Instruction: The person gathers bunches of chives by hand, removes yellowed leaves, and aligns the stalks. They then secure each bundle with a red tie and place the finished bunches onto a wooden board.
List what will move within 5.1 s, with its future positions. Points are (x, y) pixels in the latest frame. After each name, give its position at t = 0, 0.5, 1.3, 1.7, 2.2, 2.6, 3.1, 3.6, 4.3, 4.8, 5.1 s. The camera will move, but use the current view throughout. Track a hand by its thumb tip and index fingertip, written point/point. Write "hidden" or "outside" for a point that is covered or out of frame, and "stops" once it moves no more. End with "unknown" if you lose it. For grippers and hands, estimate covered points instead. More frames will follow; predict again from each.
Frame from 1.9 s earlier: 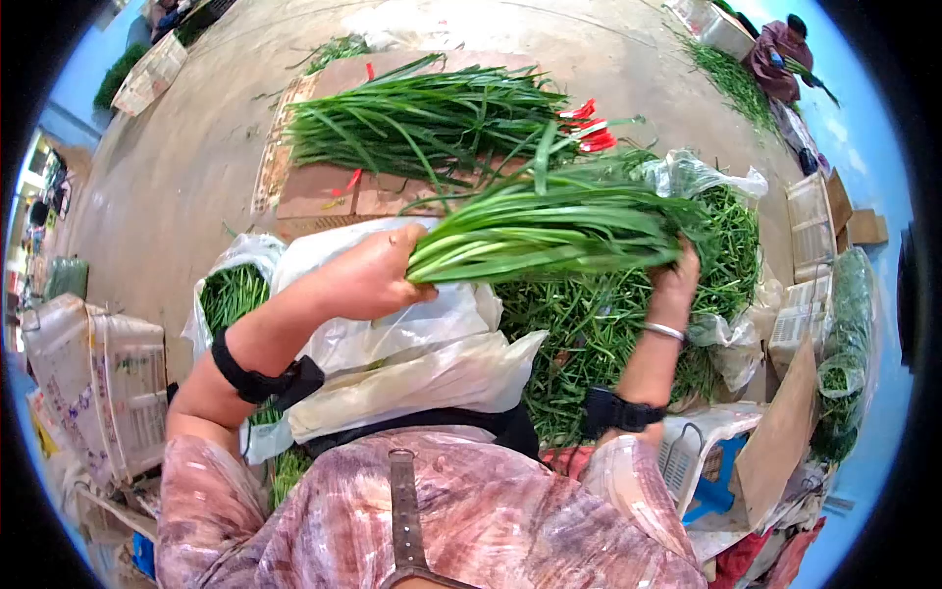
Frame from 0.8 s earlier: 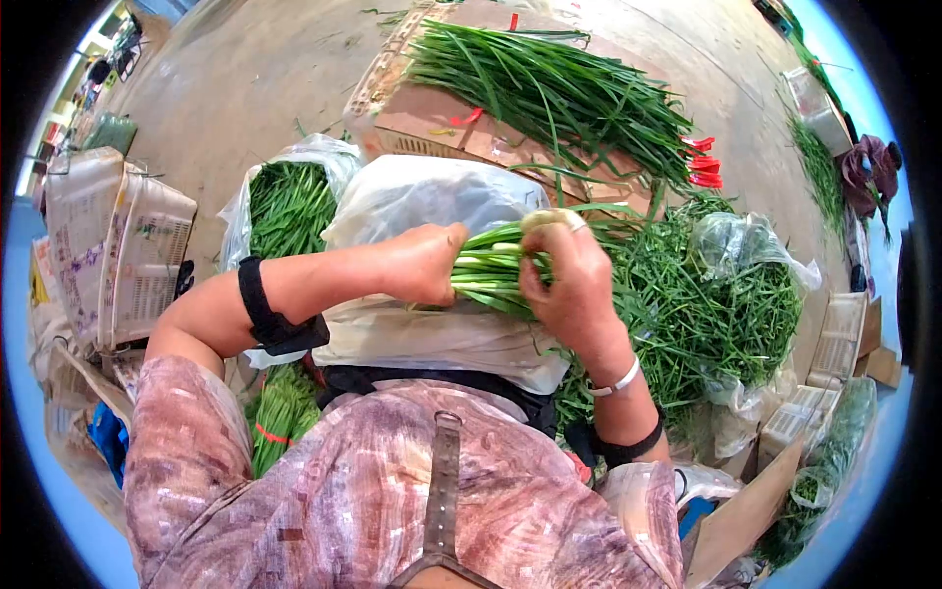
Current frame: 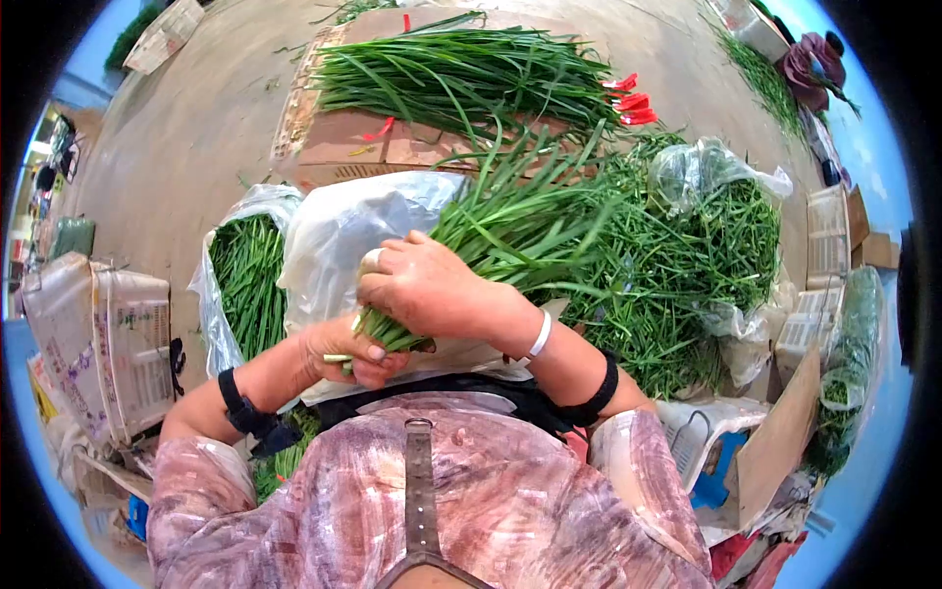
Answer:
bunch of green chives: (478, 243) (471, 245) (475, 246) (448, 257) (414, 271) (387, 238) (388, 238) (372, 229) (377, 224) (377, 232) (377, 234)
left hand: (379, 353)/(429, 348) (321, 283)/(416, 329) (347, 345)/(380, 371) (265, 257)/(375, 318) (347, 214)/(361, 138) (259, 186)/(261, 165) (261, 181)/(257, 178) (255, 180)/(258, 180) (253, 168)/(261, 170) (255, 179)/(260, 178) (256, 182)/(260, 182)
right hand: (380, 303)/(377, 294) (386, 314)/(382, 311) (401, 344)/(356, 282) (409, 291)/(391, 267) (381, 273)/(373, 260) (570, 284)/(567, 272) (474, 205)/(468, 184) (406, 273)/(416, 267) (410, 313)/(415, 300) (499, 347)/(505, 354) (599, 291)/(606, 280)

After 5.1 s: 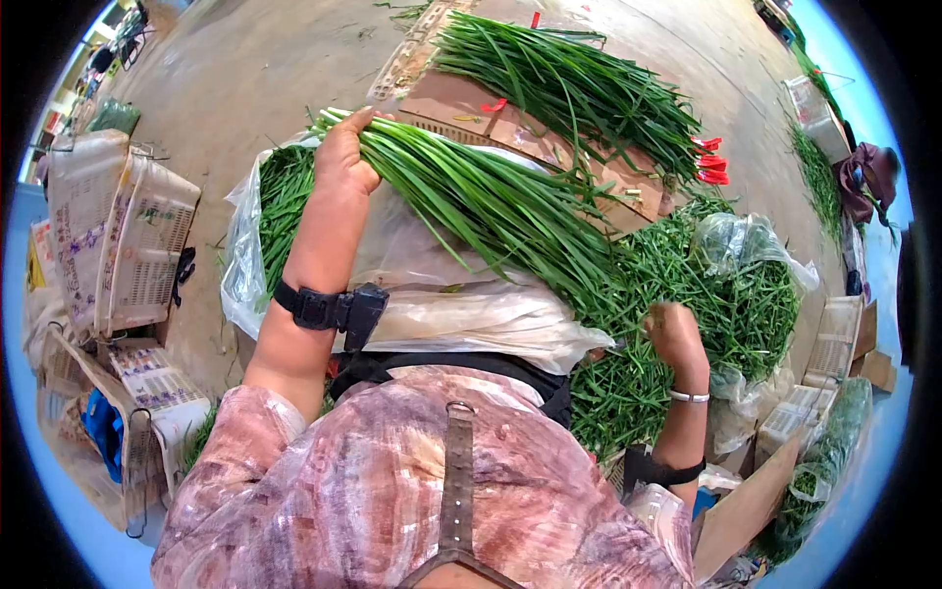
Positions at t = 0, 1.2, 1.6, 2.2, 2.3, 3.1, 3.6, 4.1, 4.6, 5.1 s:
bunch of green chives: (471, 199) (449, 174) (474, 187) (536, 226) (530, 216) (513, 187) (629, 19) (559, 15) (563, 46) hidden
left hand: (368, 106)/(371, 107) (400, 110)/(401, 86) (406, 102)/(415, 84) (477, 110)/(483, 92) (465, 108)/(472, 90) (414, 102)/(410, 86) outside (480, 77)/(504, 21) (496, 47)/(517, 24) (486, 71)/(519, 21)
right hand: (645, 317)/(653, 310) (334, 103)/(352, 99) (463, 174)/(470, 105) (673, 329)/(677, 312) (680, 330)/(687, 311) (463, 199)/(479, 122) (633, 38)/(629, 10) (548, 20)/(537, 9) (532, 46)/(531, 39) (539, 31)/(532, 19)

